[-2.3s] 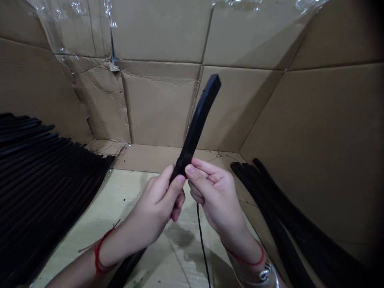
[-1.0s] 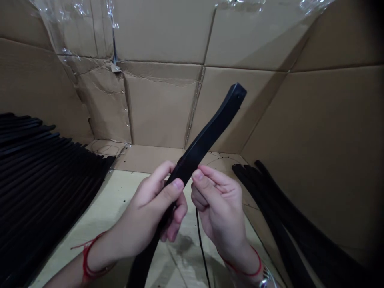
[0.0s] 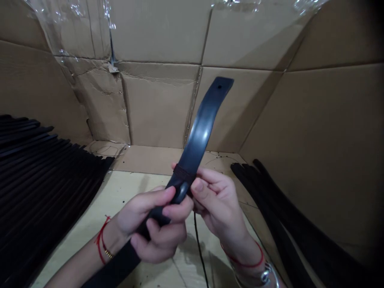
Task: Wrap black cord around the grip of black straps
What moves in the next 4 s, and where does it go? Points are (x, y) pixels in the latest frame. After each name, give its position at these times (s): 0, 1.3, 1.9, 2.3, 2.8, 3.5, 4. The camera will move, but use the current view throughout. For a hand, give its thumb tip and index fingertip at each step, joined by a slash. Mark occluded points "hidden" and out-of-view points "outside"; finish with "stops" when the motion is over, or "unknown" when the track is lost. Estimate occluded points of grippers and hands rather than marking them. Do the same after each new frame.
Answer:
curved black strap: (176, 190) (176, 200) (175, 188) (178, 187) (173, 184) (174, 193) (175, 188)
left hand: (177, 185)/(163, 214) (179, 181)/(194, 219) (176, 172)/(181, 202) (178, 172)/(186, 199) (183, 182)/(183, 181) (180, 179)/(179, 214) (177, 172)/(184, 195)
right hand: (190, 179)/(180, 176) (197, 181)/(175, 169) (186, 173)/(183, 172) (188, 173)/(187, 171) (181, 172)/(179, 170) (186, 176)/(172, 169) (185, 174)/(182, 171)

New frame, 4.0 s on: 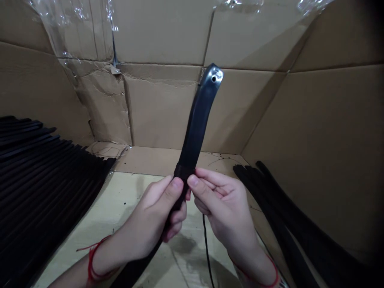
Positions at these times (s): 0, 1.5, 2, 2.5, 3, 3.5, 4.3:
curved black strap: (179, 192) (173, 191) (173, 193) (174, 193) (174, 194) (178, 202) (176, 195)
black cord: (206, 243) (205, 238) (205, 243) (203, 242) (205, 241) (208, 252) (212, 242)
left hand: (180, 175)/(187, 198) (173, 165)/(186, 186) (176, 166)/(170, 203) (174, 165)/(167, 206) (170, 163)/(170, 208) (169, 168)/(182, 235) (174, 168)/(175, 216)
right hand: (189, 178)/(186, 175) (190, 172)/(191, 172) (180, 178)/(186, 179) (183, 178)/(187, 176) (183, 176)/(187, 176) (185, 184)/(172, 187) (184, 179)/(182, 183)

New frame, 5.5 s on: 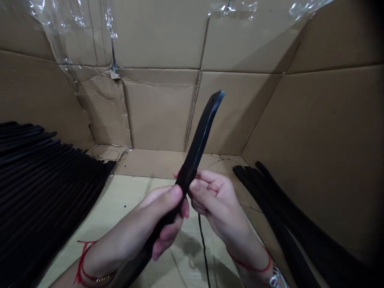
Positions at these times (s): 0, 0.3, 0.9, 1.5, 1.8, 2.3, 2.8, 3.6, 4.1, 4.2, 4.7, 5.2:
curved black strap: (178, 196) (170, 184) (178, 200) (177, 198) (184, 201) (175, 198) (174, 199) (178, 197) (177, 191) (175, 187) (180, 199) (173, 195)
black cord: (203, 242) (199, 242) (209, 243) (208, 244) (214, 247) (211, 249) (207, 254) (215, 250) (216, 251) (216, 251) (218, 250) (207, 248)
left hand: (182, 186)/(187, 213) (180, 182)/(178, 185) (179, 182)/(194, 211) (168, 179)/(179, 218) (187, 194)/(195, 237) (182, 199)/(180, 227) (172, 172)/(179, 207) (172, 184)/(179, 221) (197, 189)/(188, 199) (186, 183)/(178, 207) (178, 178)/(184, 230) (175, 177)/(174, 211)
right hand: (185, 177)/(174, 176) (183, 171)/(178, 172) (192, 181)/(180, 170) (187, 179)/(182, 178) (194, 193)/(179, 185) (187, 187)/(179, 181) (186, 182)/(173, 174) (194, 182)/(185, 177) (182, 184)/(176, 169) (185, 181)/(174, 170) (190, 185)/(172, 180) (183, 183)/(176, 191)

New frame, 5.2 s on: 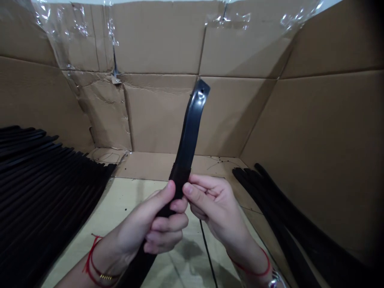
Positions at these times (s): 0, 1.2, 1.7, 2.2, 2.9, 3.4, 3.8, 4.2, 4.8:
curved black strap: (174, 196) (178, 190) (175, 194) (178, 194) (187, 191) (185, 183) (183, 187) (184, 189) (181, 181)
black cord: (206, 246) (214, 244) (214, 247) (207, 251) (227, 274) (226, 272) (221, 269) (223, 273) (215, 265)
left hand: (176, 179)/(175, 212) (175, 179)/(184, 201) (188, 192)/(183, 204) (178, 180)/(172, 215) (183, 191)/(190, 226) (183, 185)/(171, 205) (192, 198)/(181, 206) (182, 188)/(177, 216) (181, 181)/(170, 195)
right hand: (183, 185)/(177, 192) (191, 175)/(187, 174) (186, 181)/(183, 182) (183, 179)/(177, 184) (192, 190)/(182, 180) (195, 184)/(183, 185) (189, 184)/(179, 177) (184, 184)/(174, 179) (190, 173)/(188, 182)

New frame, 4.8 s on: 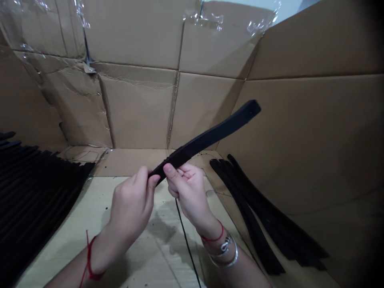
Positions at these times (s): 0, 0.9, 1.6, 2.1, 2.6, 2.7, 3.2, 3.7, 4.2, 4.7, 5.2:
black cord: (187, 240) (188, 235) (186, 231) (190, 237) (187, 235) (187, 236) (186, 233) (190, 233) (188, 233) stops
left hand: (160, 172)/(150, 186) (163, 174)/(163, 197) (162, 173)/(162, 191) (164, 178)/(165, 207) (164, 173)/(158, 188) (162, 174)/(163, 198) (164, 175)/(157, 191) (159, 169)/(166, 193) (163, 176)/(165, 193) (161, 174)/(158, 183) (160, 171)/(163, 192)
right hand: (166, 163)/(166, 172) (162, 167)/(152, 170) (163, 166)/(159, 164) (165, 169)/(154, 169) (164, 166)/(158, 164) (160, 169)/(153, 164) (165, 165)/(162, 172) (164, 165)/(164, 175) (159, 170)/(160, 181) (163, 169)/(157, 166) (160, 171)/(154, 168)

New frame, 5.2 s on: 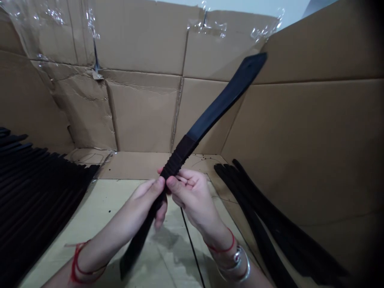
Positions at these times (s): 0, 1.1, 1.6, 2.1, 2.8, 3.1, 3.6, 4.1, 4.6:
curved black strap: (168, 172) (166, 174) (165, 172) (178, 182) (175, 183) (180, 186) (176, 181) (173, 183) (170, 179)
black cord: (191, 244) (193, 245) (189, 243) (205, 235) (207, 242) (208, 246) (208, 245) (204, 245) (199, 243)
left hand: (163, 175)/(166, 197) (164, 177)/(169, 204) (156, 167)/(160, 205) (169, 180)/(168, 217) (162, 180)/(166, 226) (167, 186)/(173, 233) (172, 187)/(168, 208) (166, 182)/(172, 222) (171, 186)/(165, 200)
right hand: (164, 175)/(158, 172) (166, 174)/(161, 186) (159, 176)/(158, 181) (180, 165)/(179, 167) (184, 168)/(194, 189) (189, 167)/(197, 190) (184, 171)/(172, 168) (181, 174)/(165, 172) (178, 169)/(167, 169)

